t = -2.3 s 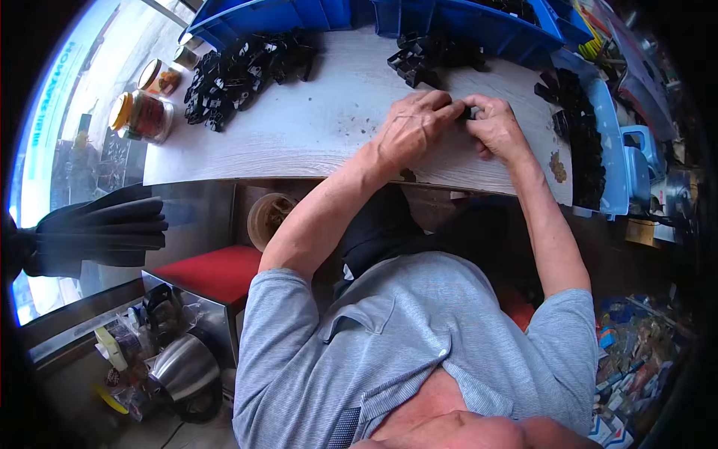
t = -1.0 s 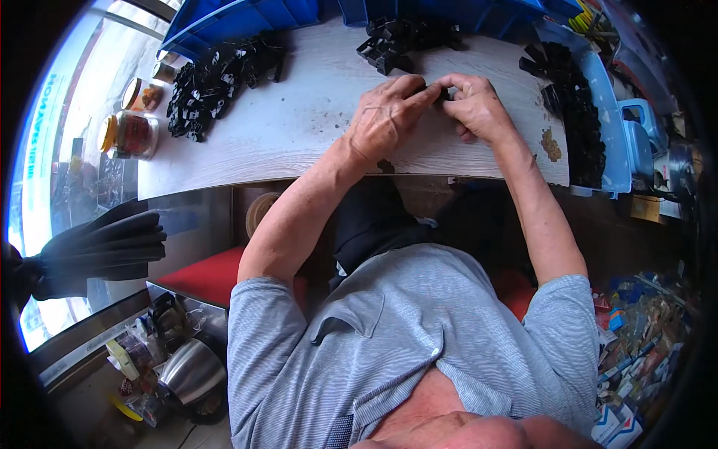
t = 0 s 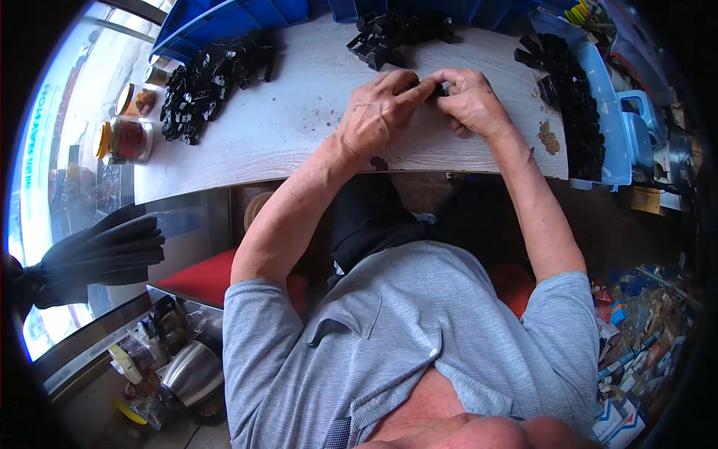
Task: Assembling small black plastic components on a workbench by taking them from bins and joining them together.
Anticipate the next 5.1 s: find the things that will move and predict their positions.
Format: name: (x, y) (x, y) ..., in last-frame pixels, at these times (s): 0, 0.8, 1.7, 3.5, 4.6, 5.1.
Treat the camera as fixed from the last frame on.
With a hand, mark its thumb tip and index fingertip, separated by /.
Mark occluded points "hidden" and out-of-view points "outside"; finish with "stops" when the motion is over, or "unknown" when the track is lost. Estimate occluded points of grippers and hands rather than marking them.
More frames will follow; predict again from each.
black plastic housing: (440, 90) (442, 88) (441, 89) (443, 91) (483, 58) (506, 59)
small black plastic insert: hidden hidden hidden hidden (296, 70) (317, 67)
left hand: (407, 101)/(434, 80) (416, 98)/(439, 79) (414, 99)/(436, 77) (411, 103)/(435, 85) (287, 77)/(281, 75) (314, 85)/(312, 65)
right hand: (438, 100)/(425, 82) (445, 99)/(431, 81) (439, 100)/(429, 82) (439, 101)/(427, 83) (482, 66)/(486, 65) (470, 41)/(480, 37)

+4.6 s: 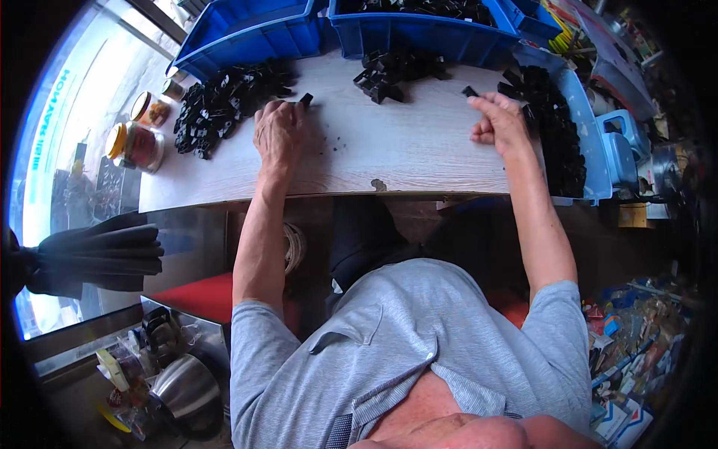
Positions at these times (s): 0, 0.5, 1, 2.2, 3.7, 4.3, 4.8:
black plastic housing: (469, 92) (489, 92) (507, 92) (507, 92) (507, 92) hidden hidden
small black plastic insert: (305, 100) (324, 98) (318, 100) (402, 124) hidden hidden hidden
black plastic housing: hidden hidden (447, 73) (409, 122) (452, 97) hidden hidden
left hand: (296, 106)/(291, 104) (321, 115)/(320, 96) (318, 110)/(315, 95) (385, 134)/(402, 114) (284, 104)/(288, 84) (310, 114)/(316, 95) (314, 114)/(316, 94)
right hand: (468, 100)/(473, 98) (459, 78)/(468, 73) (449, 79)/(455, 80) (402, 135)/(397, 123) (446, 107)/(452, 102) (468, 74)/(477, 64) (436, 72)/(439, 57)

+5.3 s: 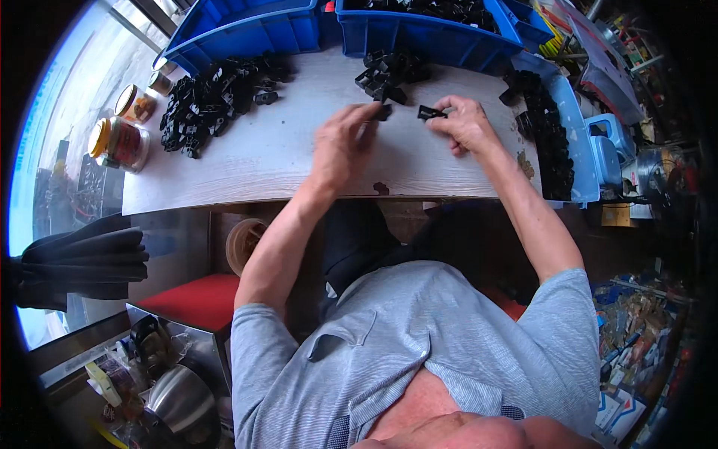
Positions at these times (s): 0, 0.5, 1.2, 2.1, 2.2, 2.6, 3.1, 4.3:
black plastic housing: (430, 112) (440, 119) (451, 103) hidden hidden hidden hidden hidden
small black plastic insert: (266, 97) (266, 97) hidden (321, 108) (332, 111) (400, 102) (402, 114) hidden
black plastic housing: hidden hidden hidden (425, 78) (424, 85) (411, 115) (410, 118) (421, 128)
left hand: (368, 120)/(376, 102) (418, 132)/(432, 118) (284, 104)/(284, 80) (312, 120)/(311, 106) (324, 124)/(324, 107) (397, 111)/(393, 100) (397, 123)/(402, 110) (395, 142)/(419, 120)
right hand: (431, 122)/(436, 112) (437, 131)/(427, 120) (452, 110)/(458, 106) (422, 83)/(428, 77) (423, 87)/(431, 86) (416, 112)/(424, 122) (417, 128)/(414, 105) (421, 137)/(413, 122)

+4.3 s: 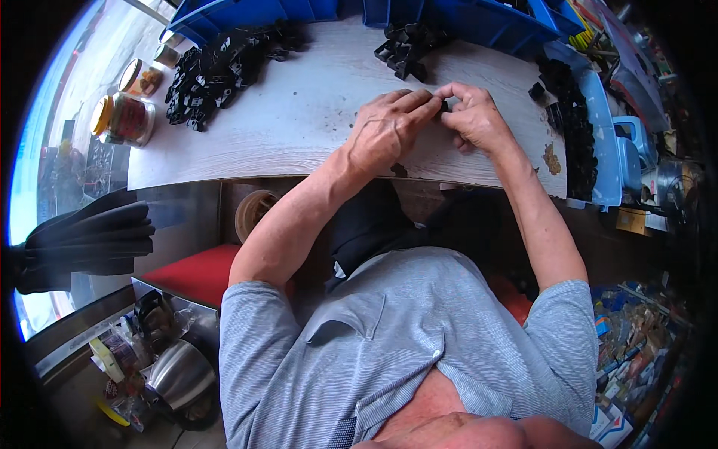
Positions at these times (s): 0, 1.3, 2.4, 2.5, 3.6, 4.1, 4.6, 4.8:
black plastic housing: hidden hidden (387, 81) (387, 81) (379, 82) (398, 92) (387, 93) (439, 85)
small black plastic insert: hidden hidden hidden hidden (317, 72) (394, 92) hidden hidden
left hand: (416, 119)/(443, 98) (415, 98)/(412, 72) (367, 60)/(377, 38) (342, 58)/(351, 36) (310, 87)/(316, 69) (379, 96)/(400, 79) (351, 76)/(351, 54) (312, 47)/(301, 33)
right hand: (444, 116)/(436, 100) (435, 114)/(437, 101) (525, 86)/(526, 86) (512, 88)/(514, 87) (386, 95)/(389, 79) (398, 100)/(393, 86) (396, 103)/(401, 91) (445, 92)/(452, 85)

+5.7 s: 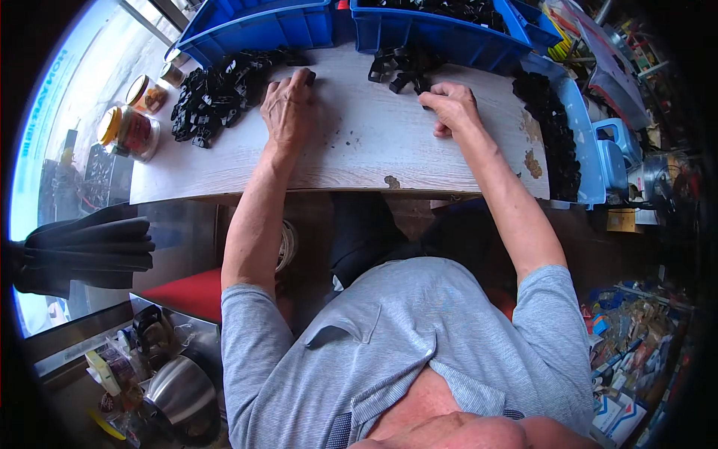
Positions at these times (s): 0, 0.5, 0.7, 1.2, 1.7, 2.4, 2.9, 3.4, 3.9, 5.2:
small black plastic insert: (310, 77) (340, 103) (363, 110) (399, 99) (433, 115) hidden hidden hidden hidden hidden
black plastic housing: (425, 97) (426, 95) (421, 105) (433, 113) (445, 114) (438, 116) (453, 107) (529, 111) (518, 105) hidden
small black plastic insert: hidden hidden hidden hidden hidden hidden hidden hidden (304, 66) (394, 100)
black plastic housing: hidden hidden hidden hidden hidden (383, 87) (383, 87) (383, 87) (383, 87) (401, 98)
left hand: (307, 87)/(308, 76) (335, 108)/(335, 95) (354, 122)/(360, 103) (392, 108)/(399, 93) (419, 116)/(433, 103) (414, 126)/(433, 111) (300, 72)/(301, 58) (298, 75)/(304, 63) (304, 69)/(302, 62) (379, 101)/(392, 89)
right hand: (417, 95)/(427, 95) (429, 102)/(437, 102) (430, 104)/(436, 105) (442, 108)/(447, 114) (441, 120)/(436, 107) (437, 125)/(433, 110) (455, 116)/(461, 112) (526, 101)/(530, 101) (410, 97)/(410, 76) (400, 110)/(392, 94)

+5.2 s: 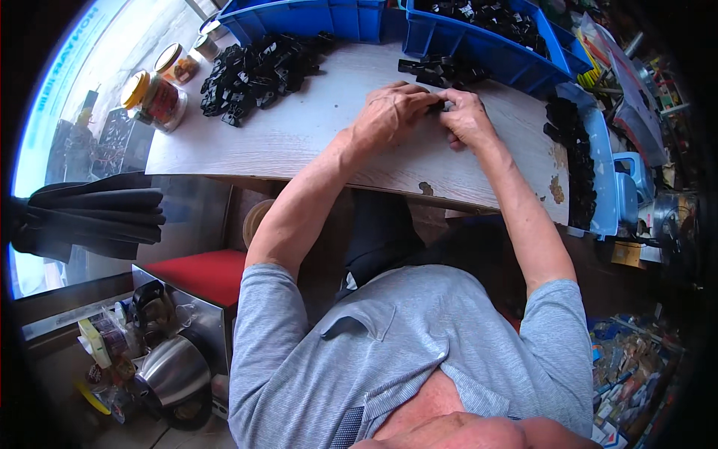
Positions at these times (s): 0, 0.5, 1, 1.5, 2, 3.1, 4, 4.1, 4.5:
black plastic housing: (443, 106) (431, 110) (431, 110) (420, 110) (444, 111) hidden hidden hidden hidden
small black plastic insert: hidden hidden hidden hidden hidden (404, 99) (443, 103) (447, 103) (473, 118)
black plastic housing: hidden hidden hidden hidden hidden (495, 81) (470, 110) (468, 112) (483, 118)
left hand: (420, 105)/(434, 95) (406, 116)/(429, 102) (403, 123)/(433, 99) (389, 89)/(399, 72) (337, 55)/(351, 45) (389, 110)/(401, 95) (431, 109)/(439, 94) (435, 108)/(443, 93) (460, 114)/(477, 107)
right hand: (439, 117)/(432, 100) (434, 118)/(429, 102) (432, 119)/(427, 104) (430, 121)/(432, 107) (446, 122)/(452, 115) (482, 85)/(491, 68) (471, 119)/(475, 109) (470, 121)/(473, 110) (474, 125)/(469, 112)

